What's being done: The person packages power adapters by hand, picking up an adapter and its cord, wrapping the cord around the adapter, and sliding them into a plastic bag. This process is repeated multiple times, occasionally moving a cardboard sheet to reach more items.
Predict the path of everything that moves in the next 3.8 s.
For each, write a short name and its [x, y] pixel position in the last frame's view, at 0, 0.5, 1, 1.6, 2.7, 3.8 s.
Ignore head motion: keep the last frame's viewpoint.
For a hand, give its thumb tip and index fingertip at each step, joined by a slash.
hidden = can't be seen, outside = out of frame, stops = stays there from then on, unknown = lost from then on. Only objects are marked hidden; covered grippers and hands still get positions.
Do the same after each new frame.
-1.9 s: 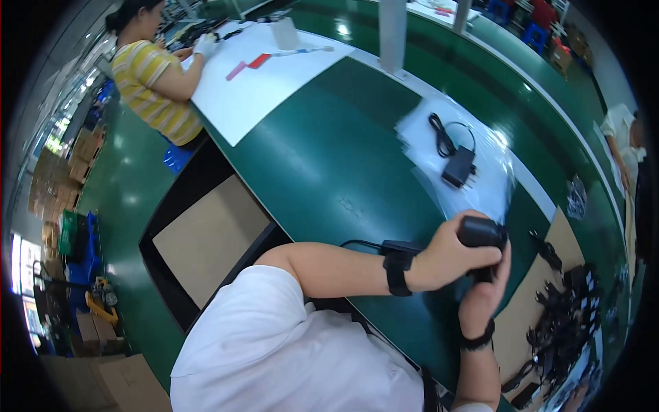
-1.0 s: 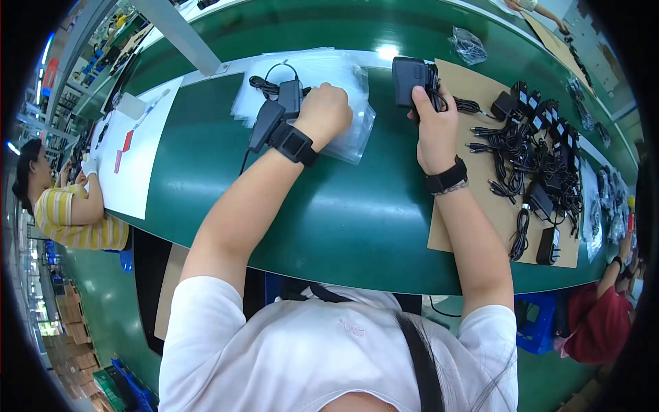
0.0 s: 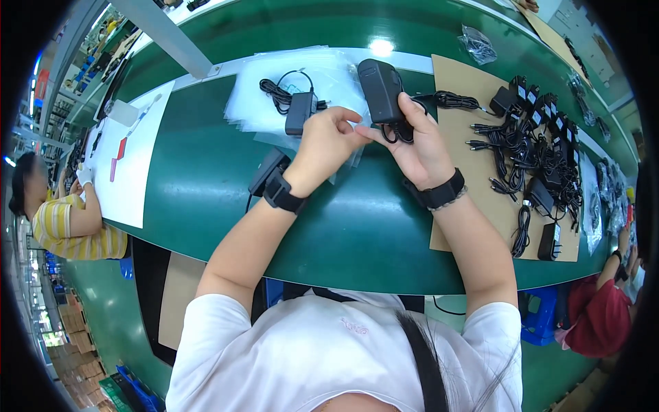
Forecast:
black power adapter with bundled cord: [379, 91] [357, 108] [357, 134] [377, 147] [344, 121] [298, 124]
clear plastic bag: [348, 142] [347, 152] [328, 120] [291, 121] [379, 134] [332, 129]
left hand: [365, 138]/[355, 122] [341, 117]/[339, 125] [359, 128]/[354, 130] [372, 108]/[366, 104] [341, 73]/[302, 42] [335, 132]/[333, 110]
right hand: [408, 90]/[388, 92] [385, 111]/[380, 94] [355, 145]/[354, 118] [371, 142]/[363, 111] [362, 135]/[369, 103] [380, 120]/[371, 90]

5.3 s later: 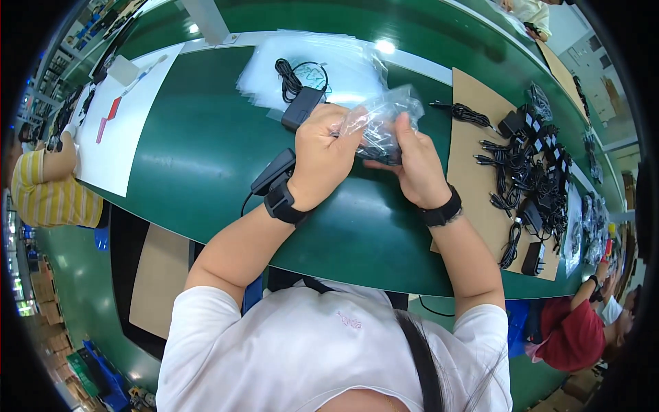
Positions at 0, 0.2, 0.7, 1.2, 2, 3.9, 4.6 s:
black power adapter with bundled cord: [375, 144] [362, 138] [321, 140] [427, 11] [469, 60] stops
black power adapter with bundled cord: hidden hidden hidden hidden hidden [273, 93] [352, 142]
black power adapter with looped cord: [303, 108] [303, 108] [303, 108] [284, 90] [297, 74] [298, 65] [298, 65]
clear plastic bag: [381, 126] [380, 123] [316, 134] [421, 9] [468, 59] stops
left hand: [366, 119]/[362, 128] [354, 101]/[358, 116] [355, 93]/[343, 106] [314, 91]/[303, 81] [310, 87]/[289, 62] [247, 65]/[281, 58] [356, 115]/[361, 107]
right hand: [404, 115]/[378, 124] [398, 122]/[377, 125] [398, 129]/[387, 93] [450, 21]/[447, 15] [510, 93]/[508, 81] [418, 179]/[402, 157] [423, 144]/[395, 138]

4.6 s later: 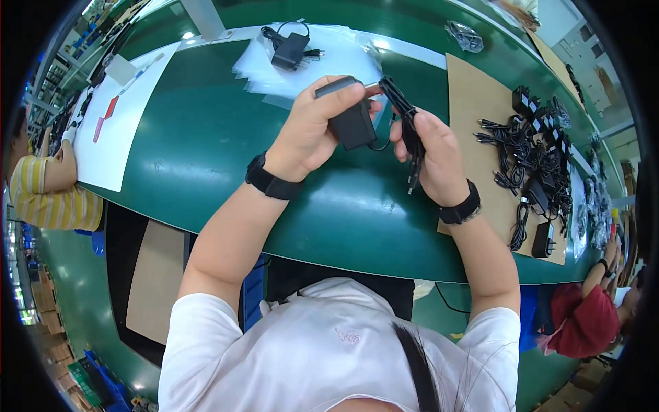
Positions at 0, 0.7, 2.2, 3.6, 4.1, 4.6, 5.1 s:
black power adapter with bundled cord: [348, 113] [349, 128] [425, 92] [409, 99] [404, 90] [434, 73] [405, 96]
clear plastic bag: hidden hidden hidden [374, 119] [403, 79] [446, 80] [424, 112]
left hand: [351, 82]/[356, 78] [369, 106]/[364, 97] [372, 72]/[353, 59] [378, 97]/[363, 104] [420, 130]/[410, 125] [475, 115]/[457, 88] [408, 96]/[412, 103]
right hand: [421, 112]/[393, 110] [384, 139]/[379, 133] [427, 104]/[422, 96] [410, 115]/[429, 84] [413, 109]/[408, 102] [429, 101]/[442, 71] [416, 110]/[427, 85]

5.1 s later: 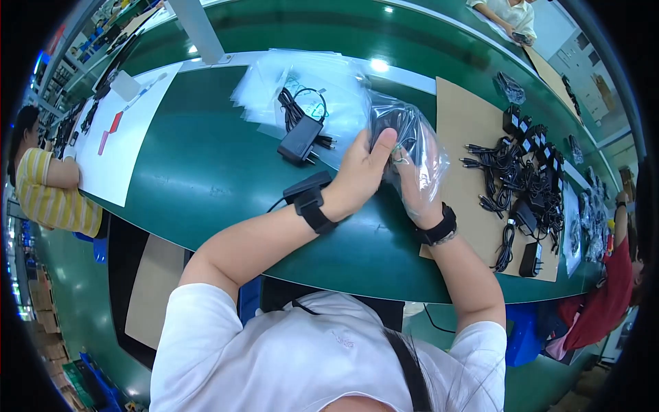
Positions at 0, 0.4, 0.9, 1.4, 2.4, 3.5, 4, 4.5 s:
black power adapter with bundled cord: [387, 130] [373, 131] [335, 104] [338, 108] [372, 148] [442, 52] [490, 72] [490, 72]
black power adapter with looped cord: [300, 139] [300, 139] [300, 139] [300, 139] [300, 139] [281, 97] [276, 85] hidden
clear plastic bag: [406, 144] [392, 150] [374, 110] [394, 99] [393, 137] [440, 50] [490, 71] [490, 71]
left hand: [390, 130]/[396, 135] [390, 149]/[396, 140] [363, 121]/[365, 107] [367, 129]/[372, 107] [362, 117]/[369, 131] [305, 107]/[298, 80] [288, 90]/[284, 75] [306, 92]/[315, 64]
right hand: [397, 144]/[410, 117] [390, 154]/[392, 126] [433, 130]/[440, 104] [449, 129]/[425, 107] [406, 139]/[385, 133] [419, 54]/[426, 47] [378, 100]/[379, 75] [466, 124]/[463, 104]

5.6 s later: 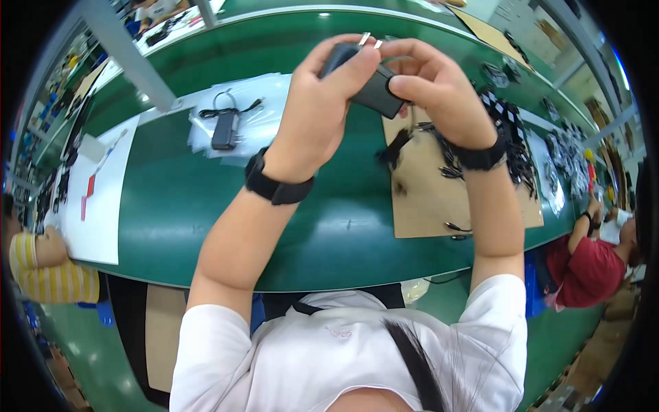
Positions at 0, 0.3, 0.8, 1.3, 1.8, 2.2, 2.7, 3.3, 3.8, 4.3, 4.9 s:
black power adapter with bundled cord: [366, 82] [284, 53] [301, 153] [300, 171] [298, 183] [287, 165] [337, 124] [358, 106] [353, 108] [354, 109] [335, 117]
left hand: [372, 59]/[364, 42] [250, 23]/[258, 23] [312, 128]/[300, 123] [316, 153]/[295, 144] [329, 185]/[297, 164] [303, 148]/[277, 137] [290, 119]/[276, 104] [290, 100]/[288, 99] [265, 166]/[268, 163] [259, 152]/[258, 147] [268, 160]/[264, 158]
right hand: [406, 73]/[387, 42] [354, 121]/[329, 106] [329, 126]/[315, 108] [315, 164]/[314, 118] [320, 144]/[304, 144] [321, 156]/[309, 144] [342, 130]/[339, 121] [362, 108]/[358, 106] [361, 108]/[355, 108] [366, 107]/[356, 111] [338, 121]/[335, 115]

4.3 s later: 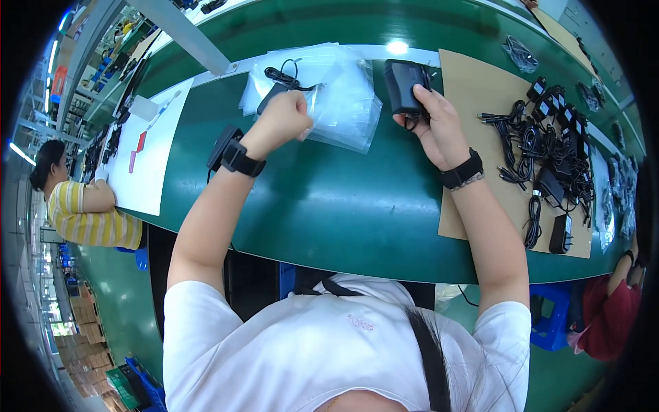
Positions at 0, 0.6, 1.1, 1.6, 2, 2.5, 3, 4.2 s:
black power adapter with bundled cord: [405, 87] [384, 92] [391, 92] [386, 91] [359, 129] [380, 99] [389, 77] [387, 99]
clear plastic bag: hidden hidden hidden [357, 127] [339, 129] [369, 76] [401, 85] [403, 108]
left hand: [304, 123]/[303, 117] [313, 131]/[309, 129] [312, 134]/[304, 137] [372, 136]/[352, 142] [341, 102]/[341, 106] [380, 133]/[371, 132] [421, 167]/[409, 157] [324, 86]/[310, 70]
right hand: [418, 85]/[408, 88] [387, 97]/[385, 91] [395, 95]/[393, 88] [397, 94]/[396, 83] [363, 148]/[367, 110] [393, 102]/[384, 101] [391, 81]/[413, 54] [392, 104]/[398, 76]

